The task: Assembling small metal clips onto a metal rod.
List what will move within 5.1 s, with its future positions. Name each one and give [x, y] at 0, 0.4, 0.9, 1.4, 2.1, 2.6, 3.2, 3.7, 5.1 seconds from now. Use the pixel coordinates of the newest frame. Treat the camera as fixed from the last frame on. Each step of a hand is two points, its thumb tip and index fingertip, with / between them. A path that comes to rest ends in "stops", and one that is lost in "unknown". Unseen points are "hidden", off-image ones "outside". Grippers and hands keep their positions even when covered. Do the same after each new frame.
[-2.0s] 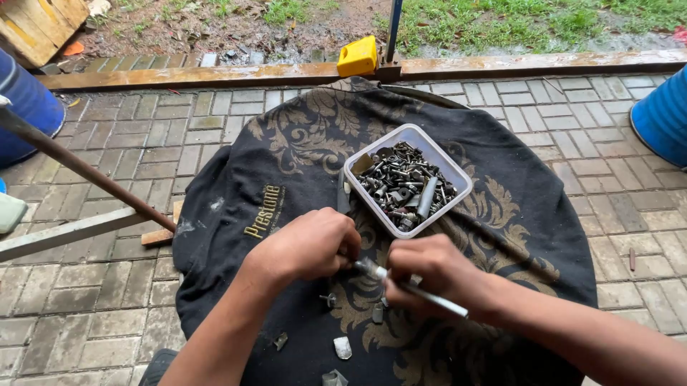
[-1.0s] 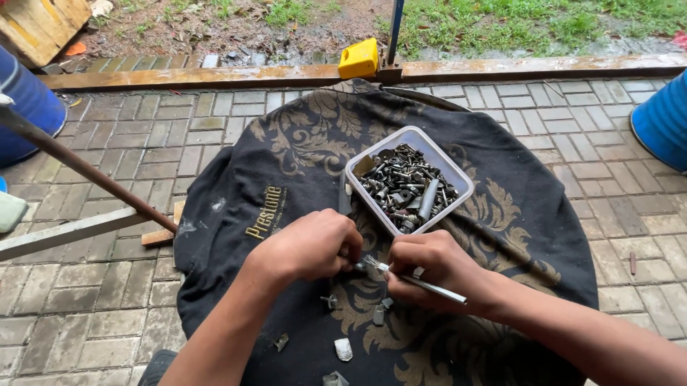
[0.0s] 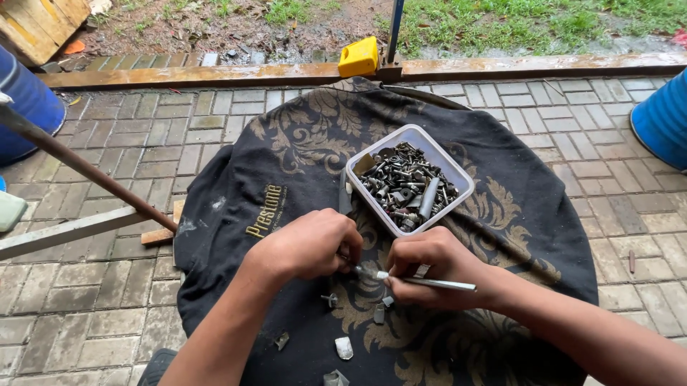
silver-handled wire brush: [416, 281] [414, 286] [415, 281] [415, 290] [415, 281] [414, 295] [414, 286] [415, 292] [415, 282]

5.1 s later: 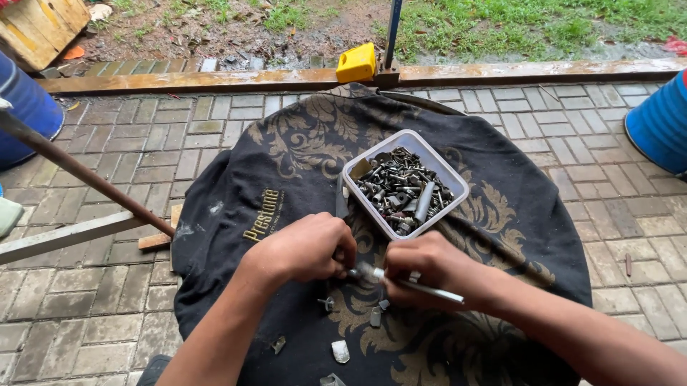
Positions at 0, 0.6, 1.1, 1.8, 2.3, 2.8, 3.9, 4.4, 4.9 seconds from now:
silver-handled wire brush: [410, 284] [409, 279] [427, 299] stops
small thin gray piece: hidden hidden hidden [436, 186] [397, 221] [395, 233] [403, 239] [408, 235] [415, 231]
left hand: [342, 276]/[351, 269] [343, 276]/[351, 271] [341, 277]/[350, 267] [370, 247]/[371, 232] [385, 225]/[390, 223] [392, 243]/[378, 250] [399, 236]/[385, 249] [395, 232]/[403, 235] [404, 240]/[409, 239]
right hand: [381, 283]/[398, 283] [385, 272]/[397, 277] [412, 252]/[413, 263] [445, 188]/[443, 178] [404, 224]/[399, 224] [402, 237]/[397, 243] [408, 214]/[402, 231] [421, 233]/[404, 195] [413, 234]/[409, 234]

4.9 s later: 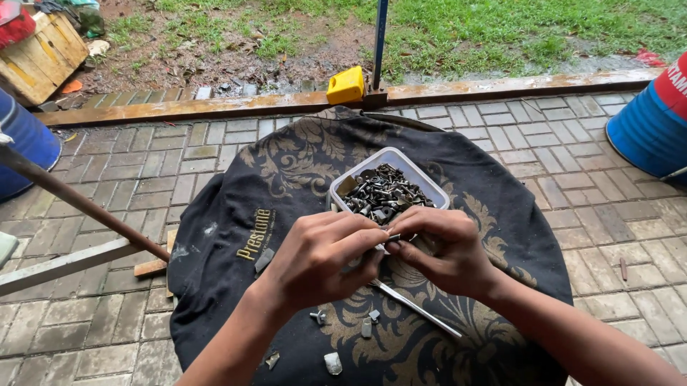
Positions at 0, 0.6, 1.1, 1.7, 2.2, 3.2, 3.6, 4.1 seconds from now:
short threaded metal rod (spark plug): [340, 285] [341, 286] [365, 245] [375, 255] [383, 256] [366, 247] [367, 249] [338, 245]
small thin gray piece: [393, 239] [377, 252] [386, 246] [389, 255] [391, 258] [384, 244] [396, 243] [412, 243]
flat dark gray piece: [380, 249] hidden hidden [270, 269] stops
left hand: [382, 248]/[386, 246] [338, 291]/[340, 282] [371, 255]/[372, 243] [377, 263]/[383, 258] [379, 265]/[387, 258] [376, 250]/[379, 243] [385, 267]/[385, 255] [359, 262]/[358, 244]
right hand: [391, 242]/[387, 242] [381, 254]/[375, 251] [387, 252]/[383, 246] [393, 255]/[391, 253] [393, 258]/[392, 259] [391, 251]/[385, 246] [401, 248]/[397, 248] [408, 255]/[412, 239]

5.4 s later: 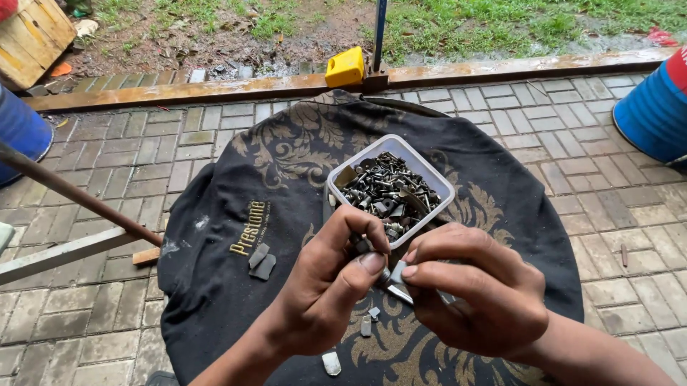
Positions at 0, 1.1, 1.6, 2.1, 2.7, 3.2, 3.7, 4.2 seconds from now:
short threaded metal rod (spark plug): [369, 255] [367, 246] [366, 245] [378, 258] [379, 249] [375, 240] [377, 243] [381, 247]
small thin gray piece: [399, 272] [396, 268] [395, 258] [402, 256] [404, 240] [397, 244] [398, 243] hidden
left hand: [376, 254]/[383, 253] [377, 249]/[395, 242] [375, 248]/[388, 241] [390, 260]/[396, 246] [392, 255]/[393, 242] [384, 248]/[389, 238] [387, 252]/[395, 235] [388, 258]/[394, 240]
right hand: [409, 280]/[410, 273] [405, 282]/[404, 270] [403, 268]/[399, 259] [404, 259]/[409, 254] [405, 251]/[411, 245] [400, 253]/[411, 253] [399, 253]/[414, 254] [400, 248]/[412, 252]

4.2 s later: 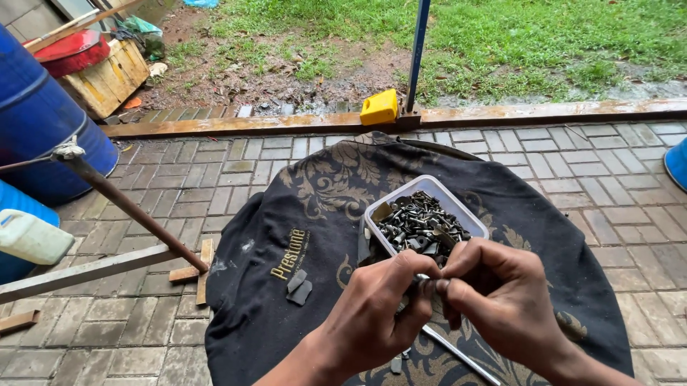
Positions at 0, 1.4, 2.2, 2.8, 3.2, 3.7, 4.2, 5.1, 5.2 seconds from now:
right hand: [436, 283]/[448, 288] [432, 295]/[456, 290] [433, 291]/[458, 286] [433, 291]/[456, 285] [437, 299]/[454, 290] [435, 296]/[455, 288] [437, 288]/[456, 282] [434, 288]/[463, 280] [437, 300]/[459, 291]

